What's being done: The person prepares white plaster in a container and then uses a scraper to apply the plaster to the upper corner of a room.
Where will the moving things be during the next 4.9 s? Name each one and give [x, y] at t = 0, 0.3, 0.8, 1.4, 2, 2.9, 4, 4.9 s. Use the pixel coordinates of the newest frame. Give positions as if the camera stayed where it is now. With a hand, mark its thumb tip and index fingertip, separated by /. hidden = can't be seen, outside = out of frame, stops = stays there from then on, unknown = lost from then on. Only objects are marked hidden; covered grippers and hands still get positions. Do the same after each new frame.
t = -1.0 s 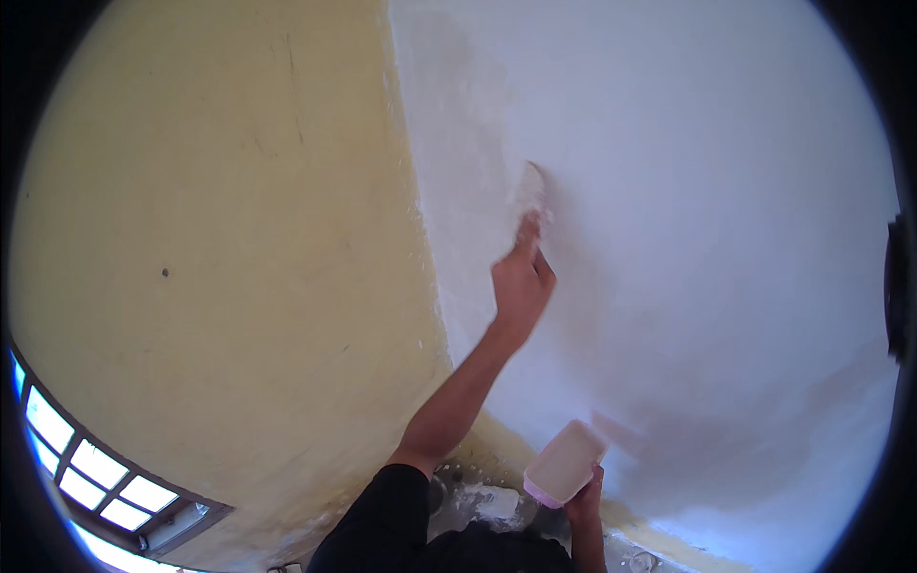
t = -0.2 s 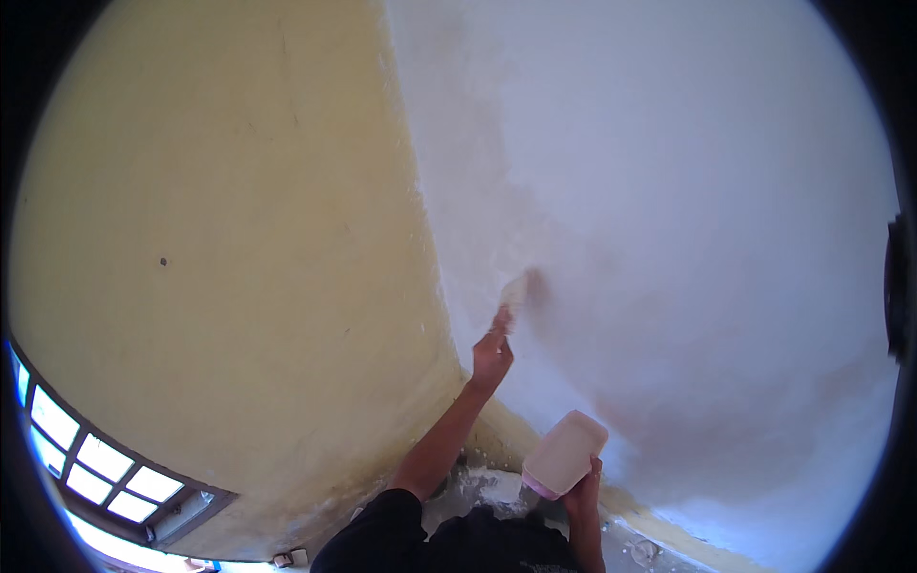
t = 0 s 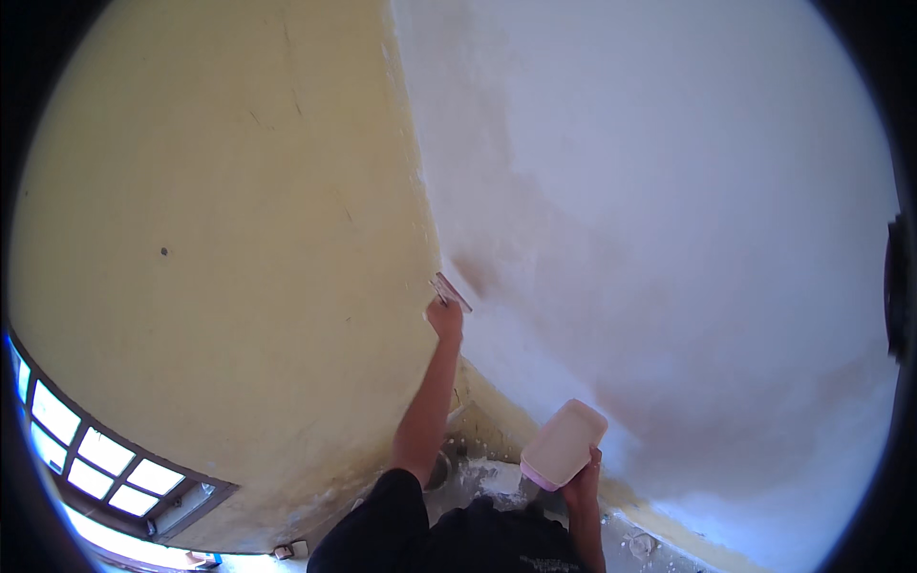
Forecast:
plaster-covered red scraper: [450, 292] [451, 231] [549, 184] [548, 153] [480, 80] [523, 130] [464, 69] [388, 77]
left hand: [453, 300]/[457, 301] [451, 240]/[454, 240] [532, 214]/[538, 210] [531, 194]/[538, 162] [486, 115]/[479, 86] [498, 160]/[505, 127] [452, 104]/[449, 79] [395, 85]/[395, 82]

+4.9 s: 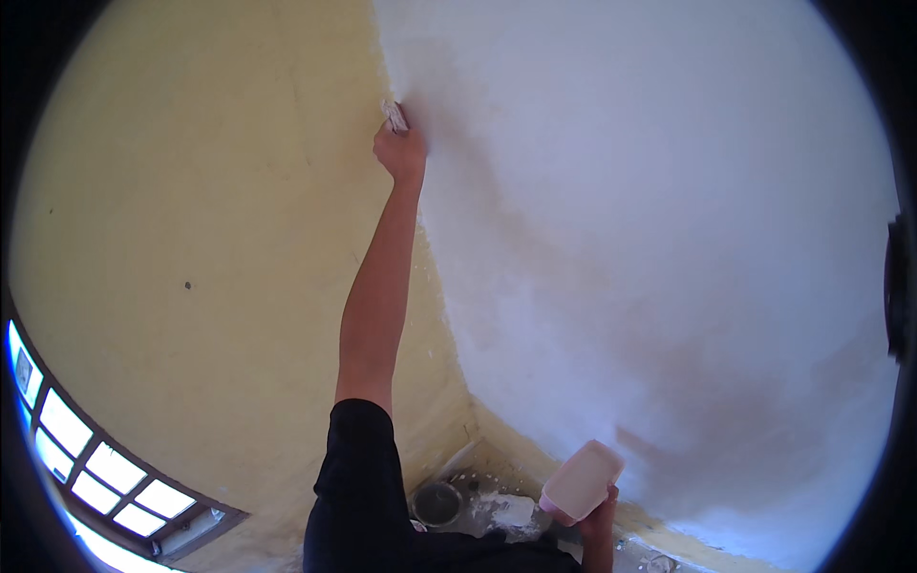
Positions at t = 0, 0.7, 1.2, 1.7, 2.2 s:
plaster-covered red scraper: [397, 119] [535, 161] [524, 195] [432, 122] [559, 242]
left hand: [404, 127]/[404, 124] [510, 190]/[512, 164] [503, 236]/[512, 204] [438, 145]/[427, 122] [535, 272]/[537, 252]

